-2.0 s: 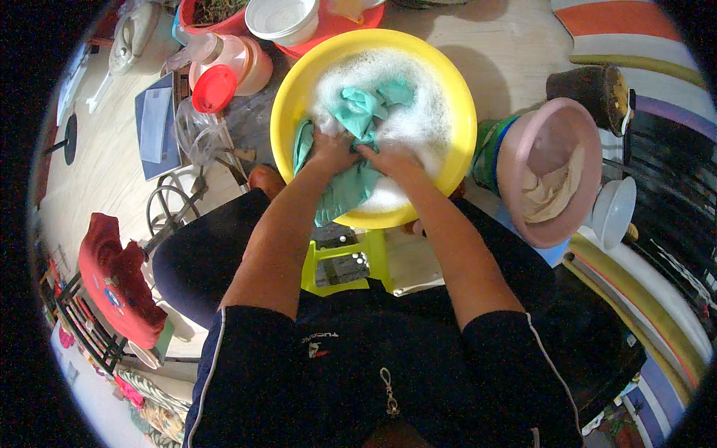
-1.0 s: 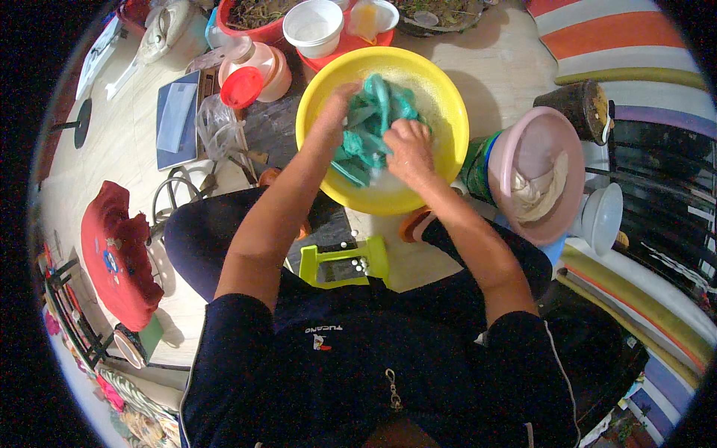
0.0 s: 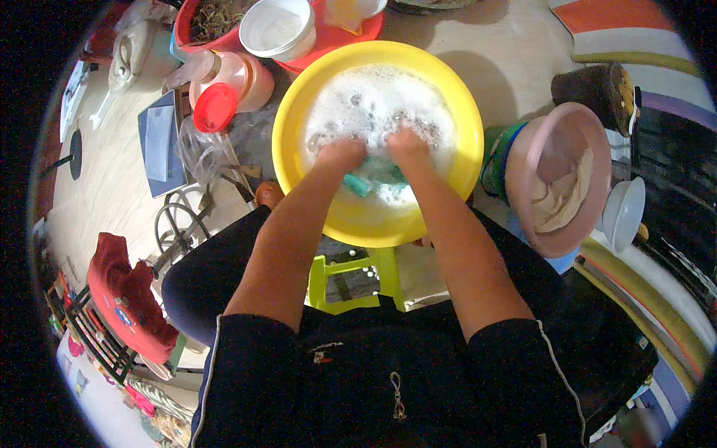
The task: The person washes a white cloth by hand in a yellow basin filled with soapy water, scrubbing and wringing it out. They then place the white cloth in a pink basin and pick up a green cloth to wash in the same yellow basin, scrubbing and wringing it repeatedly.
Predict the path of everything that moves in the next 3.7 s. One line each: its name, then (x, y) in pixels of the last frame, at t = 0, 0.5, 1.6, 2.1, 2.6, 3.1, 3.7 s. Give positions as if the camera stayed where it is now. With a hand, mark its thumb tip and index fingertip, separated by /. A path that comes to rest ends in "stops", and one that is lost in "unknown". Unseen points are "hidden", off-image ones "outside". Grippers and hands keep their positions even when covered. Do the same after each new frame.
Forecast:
green cloth: (375, 170) (371, 149) (388, 157) (387, 154) (395, 160) (386, 164) (415, 145)
left hand: (361, 154)/(357, 151) (335, 115)/(341, 135) (368, 162)/(359, 126) (371, 138)/(366, 128) (391, 119)/(390, 99) (346, 124)/(331, 90) (348, 72)/(353, 58)
right hand: (388, 142)/(395, 140) (405, 131)/(414, 143) (401, 125)/(413, 124) (417, 139)/(434, 131) (451, 114)/(470, 106) (461, 136)/(478, 100) (559, 89)/(546, 65)

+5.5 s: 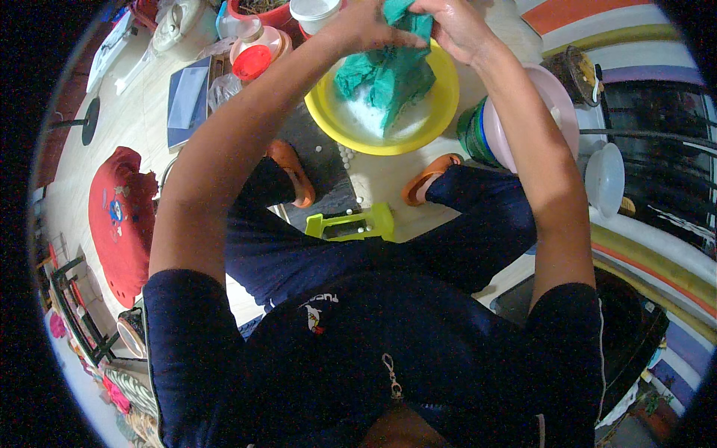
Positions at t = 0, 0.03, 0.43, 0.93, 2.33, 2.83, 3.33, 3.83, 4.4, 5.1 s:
green cloth: (389, 69) (386, 69) (380, 55) (389, 51) (406, 68) (394, 77) (399, 79) (391, 58) (408, 58) (462, 33)
left hand: (416, 43)/(409, 6) (414, 37)/(405, 4) outside outside (357, 69)/(360, 82) (344, 67)/(345, 65) (404, 43)/(411, 52) (338, 32)/(352, 34) (309, 76)/(311, 71) (343, 101)/(341, 100)
right hand: (411, 3)/(394, 1) (406, 1)/outside (393, 33)/(416, 2) (417, 86)/(421, 47) (463, 21)/(454, 5) (445, 28)/(440, 12) (425, 35)/(414, 16) (453, 32)/(452, 23) outside unknown

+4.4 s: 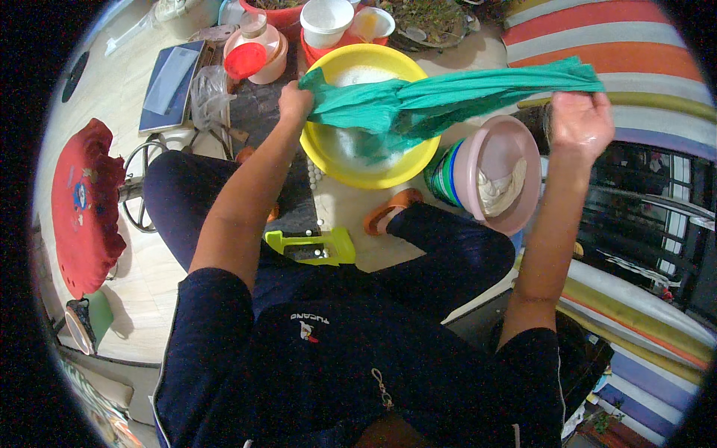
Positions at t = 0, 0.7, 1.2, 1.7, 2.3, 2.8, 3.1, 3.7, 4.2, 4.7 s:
green cloth: (414, 101) (463, 81) (446, 99) (436, 114) (433, 99) (362, 120) (357, 113) (373, 116) (369, 122) (368, 107)
left hand: (306, 89)/(308, 84) (332, 122)/(330, 121) (378, 110)/(376, 90) (393, 118)/(391, 113) (375, 109)/(374, 111) (352, 79)/(356, 80) (323, 72)/(333, 72) (302, 78)/(308, 78) (338, 88)/(344, 97) (316, 64)/(332, 68)

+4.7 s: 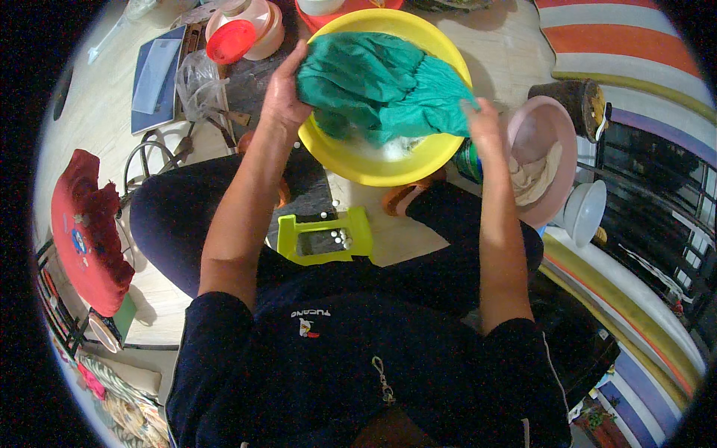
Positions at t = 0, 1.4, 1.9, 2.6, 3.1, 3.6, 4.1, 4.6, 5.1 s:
green cloth: (379, 87) (400, 100) (398, 115) (408, 100) (416, 102) (415, 89) (416, 95) (416, 102) (409, 82)
left hand: (305, 44)/(327, 45) (358, 84)/(347, 76) (345, 95)/(339, 93) (340, 70)/(347, 70) (353, 85)/(357, 89) (367, 62)/(380, 78) (369, 63)/(380, 73) (359, 92)/(354, 92) (359, 66)/(369, 75)
right hand: (458, 106)/(470, 98) (380, 74)/(387, 50) (385, 82)/(388, 67) (372, 78)/(385, 61) (389, 76)/(388, 66) (366, 70)/(372, 81) (378, 64)/(386, 79) (378, 77)/(384, 72) (360, 82)/(372, 85)

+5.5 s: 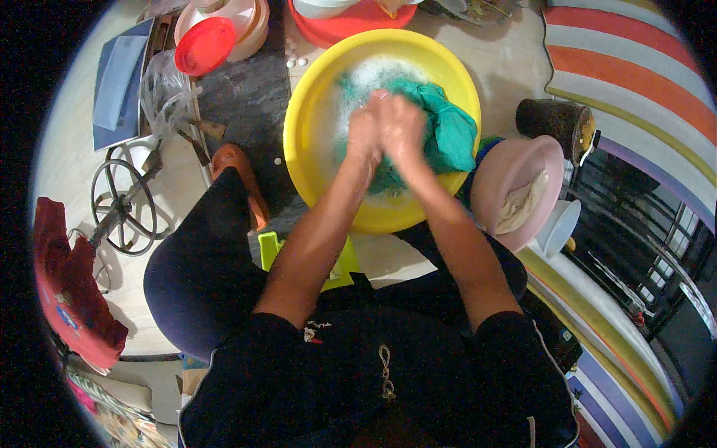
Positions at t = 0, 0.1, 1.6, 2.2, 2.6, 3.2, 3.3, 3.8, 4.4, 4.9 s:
green cloth: (426, 127) (421, 134) (422, 132) (422, 136) (407, 136) (404, 130) (404, 130) (418, 129) (413, 125) (406, 132)
left hand: (373, 91)/(388, 105) (379, 88)/(396, 104) (372, 96)/(388, 113) (378, 93)/(391, 103) (377, 88)/(370, 103) (365, 94)/(363, 118) (367, 97)/(366, 119) (403, 132)/(401, 127) (378, 117)/(377, 111) (374, 93)/(387, 103)
right hand: (387, 96)/(388, 112) (396, 83)/(396, 102) (379, 90)/(386, 107) (395, 81)/(402, 103) (401, 114)/(400, 131) (419, 80)/(405, 81) (420, 82)/(407, 85) (438, 83)/(432, 83) (420, 117)/(405, 124) (423, 98)/(418, 105)

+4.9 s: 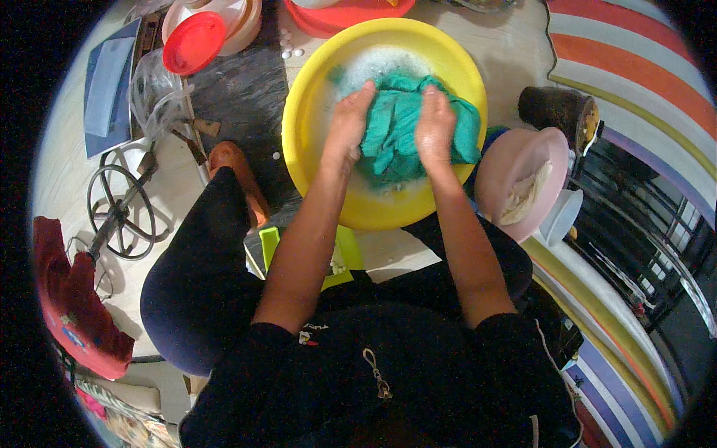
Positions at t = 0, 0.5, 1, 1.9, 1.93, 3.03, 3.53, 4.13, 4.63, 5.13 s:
green cloth: (408, 125) (403, 126) (403, 127) (426, 127) (426, 127) (403, 127) (426, 124) (401, 127) (413, 126) (416, 130)
left hand: (374, 85)/(388, 95) (380, 85)/(384, 69) (351, 86)/(346, 84) (378, 82)/(386, 105) (375, 82)/(386, 104) (339, 85)/(349, 85) (362, 84)/(378, 101) (338, 80)/(353, 83) (348, 88)/(360, 91) (370, 81)/(387, 100)
right hand: (425, 89)/(420, 96) (424, 120)/(418, 104) (391, 91)/(405, 83) (380, 101)/(386, 115) (378, 103)/(384, 116) (390, 78)/(389, 81) (370, 102)/(379, 115) (392, 73)/(401, 89) (370, 104)/(374, 100) (389, 84)/(396, 101)

